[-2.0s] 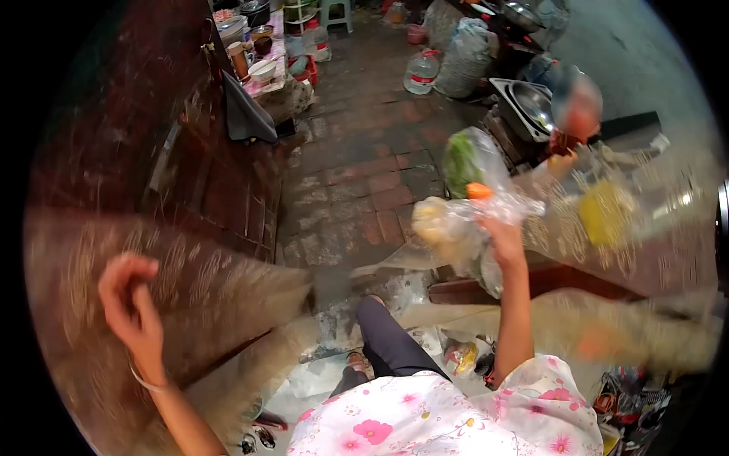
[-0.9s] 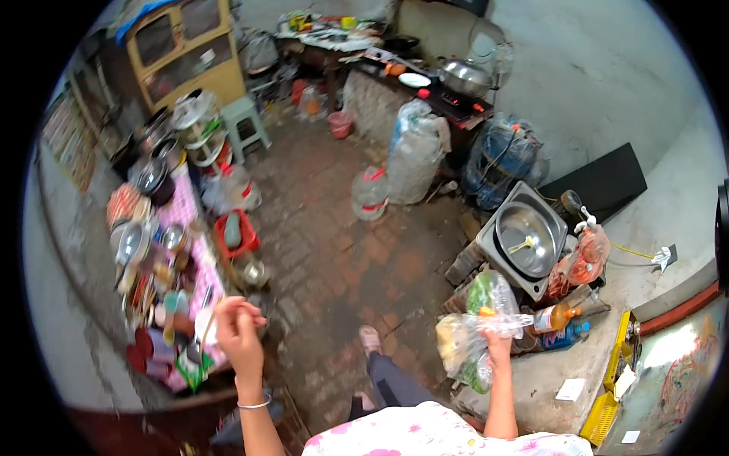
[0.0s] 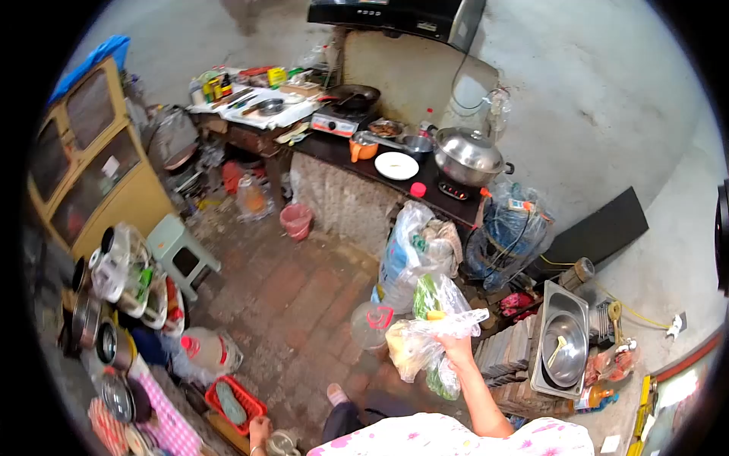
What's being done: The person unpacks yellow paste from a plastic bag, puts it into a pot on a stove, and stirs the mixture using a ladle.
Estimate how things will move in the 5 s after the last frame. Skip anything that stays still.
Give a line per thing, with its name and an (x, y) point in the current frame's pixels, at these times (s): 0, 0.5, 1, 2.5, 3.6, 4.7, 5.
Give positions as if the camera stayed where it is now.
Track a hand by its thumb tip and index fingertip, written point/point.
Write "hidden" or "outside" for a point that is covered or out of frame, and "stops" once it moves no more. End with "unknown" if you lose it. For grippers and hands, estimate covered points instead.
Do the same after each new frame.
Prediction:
small plastic bag of yellow paste: (406, 345) (376, 267) (373, 223) (360, 156) (353, 149) (354, 161) (354, 161)
bag of green vegetables: (433, 301) (400, 227) (397, 195) (381, 136) (372, 148) (379, 153) (379, 153)
carrot: (435, 316) (399, 234) (393, 198) (377, 133) (376, 136) (371, 146) (371, 146)
clear outer plastic bag: (423, 342) (387, 254) (379, 212) (364, 141) (360, 138) (358, 151) (358, 153)
small orange steel pot: (363, 146) (363, 146) (363, 146) (340, 146) (331, 129) stops
left hand: (268, 421)/(269, 421) (291, 231)/(293, 231) (354, 135)/(355, 142) (329, 144)/(329, 141) (349, 137)/(350, 136) (340, 151)/(343, 145) (342, 149)/(343, 145)
right hand: (435, 333)/(439, 317) (395, 246)/(404, 237) (386, 212)/(394, 207) (371, 140)/(379, 141) (370, 140)/(374, 144) (389, 162)/(394, 167) (440, 186)/(438, 189)

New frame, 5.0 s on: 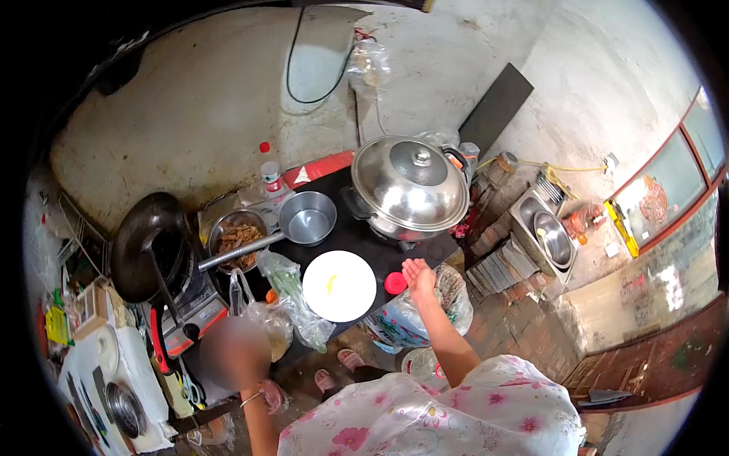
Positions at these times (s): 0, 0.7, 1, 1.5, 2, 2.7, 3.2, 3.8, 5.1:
small plastic bag of yellow paste: (275, 331) (275, 331) (275, 331) (275, 331) (269, 329) (266, 330) (236, 337) (292, 300) (350, 287)
clear outer plastic bag: (260, 317) (258, 312) (258, 313) (251, 317) (261, 341) (255, 368) (258, 354) (245, 301) (236, 295)
left hand: (243, 340)/(234, 333) (226, 329)/(228, 329) (231, 341)/(230, 337) (229, 353)/(231, 345) (231, 374)/(229, 366) (240, 382)/(237, 373) (265, 369)/(228, 346) (231, 298)/(233, 300) (327, 289)/(327, 280)
right hand: (421, 259)/(414, 259) (439, 237)/(422, 242) (349, 294)/(349, 296) (276, 366)/(271, 367) (279, 309)/(272, 301) (262, 340)/(257, 332) (203, 289)/(224, 304) (305, 183)/(328, 223) (366, 236)/(373, 256)

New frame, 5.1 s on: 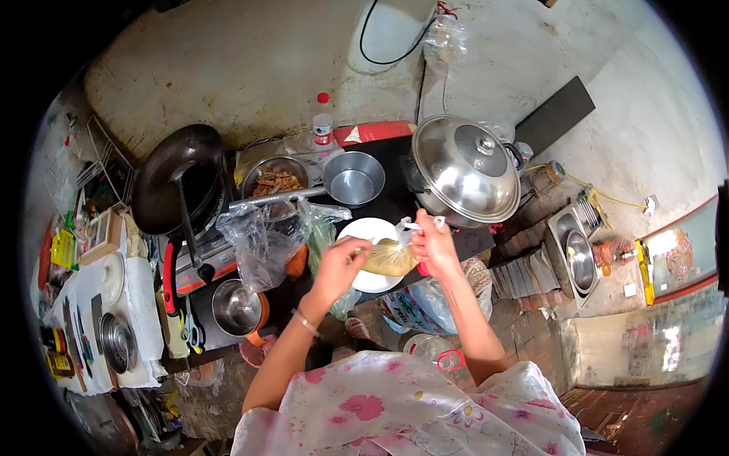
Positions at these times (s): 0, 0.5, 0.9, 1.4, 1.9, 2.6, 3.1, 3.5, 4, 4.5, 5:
small plastic bag of yellow paste: (388, 259) (394, 262) (387, 261) (388, 262) (387, 261) (396, 259) (404, 257) (408, 250) (411, 250) (399, 252) (395, 252)
left hand: (367, 256)/(369, 247) (383, 259)/(380, 253) (384, 263)/(377, 256) (367, 262)/(366, 259) (371, 261)/(368, 259) (373, 261)/(369, 258) (378, 246)/(380, 242) (354, 239)/(360, 235) (357, 237)/(363, 231) (355, 246)/(362, 238) (350, 253)/(360, 242)
right hand: (422, 210)/(424, 233) (411, 229)/(404, 234) (402, 257)/(400, 252) (411, 252)/(409, 249) (400, 248)/(401, 244) (437, 233)/(429, 239) (447, 238)/(439, 249) (444, 238)/(435, 241) (460, 241)/(449, 234) stops

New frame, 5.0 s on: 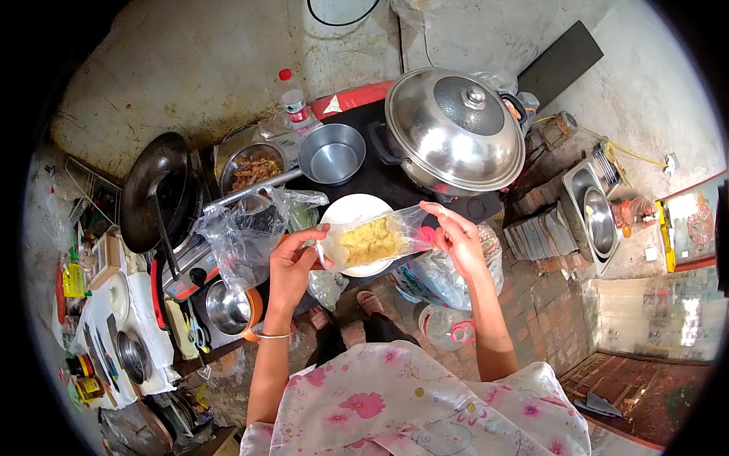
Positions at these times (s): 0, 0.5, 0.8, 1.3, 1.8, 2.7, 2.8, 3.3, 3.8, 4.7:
small plastic bag of yellow paste: (368, 241) (397, 231) (399, 234) (395, 236) (390, 239) (352, 258) (347, 255) (342, 250) (375, 239) (441, 191)
domed steel pot lid: (456, 129) (456, 129) (456, 129) (459, 130) (465, 101) (152, 181) (153, 190) (160, 194) (151, 190) (151, 190)
left hand: (315, 249)/(323, 235) (366, 236)/(387, 225) (444, 118)/(446, 103) (481, 99)/(479, 95) (483, 61)/(464, 50) (131, 157)/(123, 162) (131, 164)/(123, 170) (133, 181)/(130, 176) (278, 219)/(296, 217) (383, 191)/(424, 178)
right hand: (442, 217)/(428, 207) (380, 255)/(375, 239) (394, 256)/(386, 244) (407, 266)/(397, 254) (399, 269)/(392, 256) (397, 257)/(391, 247) (397, 252)/(391, 243) (384, 238)/(378, 230) (400, 175)/(364, 157) (546, 42)/(498, 25)

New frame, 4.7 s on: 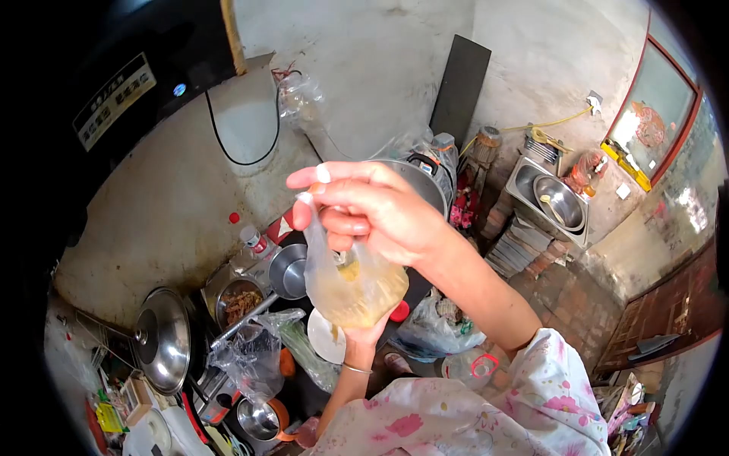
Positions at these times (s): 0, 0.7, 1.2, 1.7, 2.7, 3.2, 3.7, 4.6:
small plastic bag of yellow paste: (355, 285) (386, 223) (381, 215) (363, 223) (366, 214) (392, 224) (381, 236) (377, 190)
left hand: (334, 292)/(360, 269) (362, 221)/(383, 206) (368, 206)/(389, 195) (345, 220)/(370, 206) (342, 207)/(362, 189) (364, 218)/(387, 203) (352, 221)/(374, 206) (355, 184)/(374, 168)
right hand: (321, 190)/(301, 189) (380, 109)/(361, 110) (369, 119)/(357, 126) (422, 191)/(407, 189) (444, 188)/(444, 184) (320, 168)/(322, 181) (354, 175)/(357, 199) (442, 213)/(437, 202)

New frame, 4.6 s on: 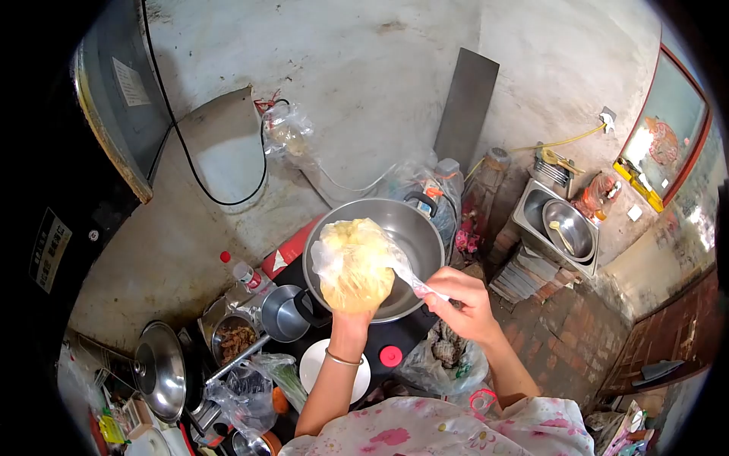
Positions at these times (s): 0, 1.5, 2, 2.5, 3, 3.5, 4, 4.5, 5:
small plastic bag of yellow paste: (354, 268) (357, 234) (363, 245) (366, 255) (379, 261) (384, 297) (383, 309) stops
left hand: (332, 254)/(354, 234) (348, 232)/(372, 233) (373, 232)/(376, 235) (363, 224)/(364, 218) (356, 225)/(345, 228) (351, 318)/(346, 319) (367, 343)/(363, 346) (361, 446)/(365, 438) (271, 452)/(266, 448)
right hand: (425, 300)/(419, 288) (363, 229)/(374, 222) (370, 215)/(366, 222) (367, 201)/(362, 206) (385, 223)/(381, 224) (432, 276)/(426, 270) (438, 287)/(434, 282) (447, 346)/(454, 323) (452, 428)/(454, 417)

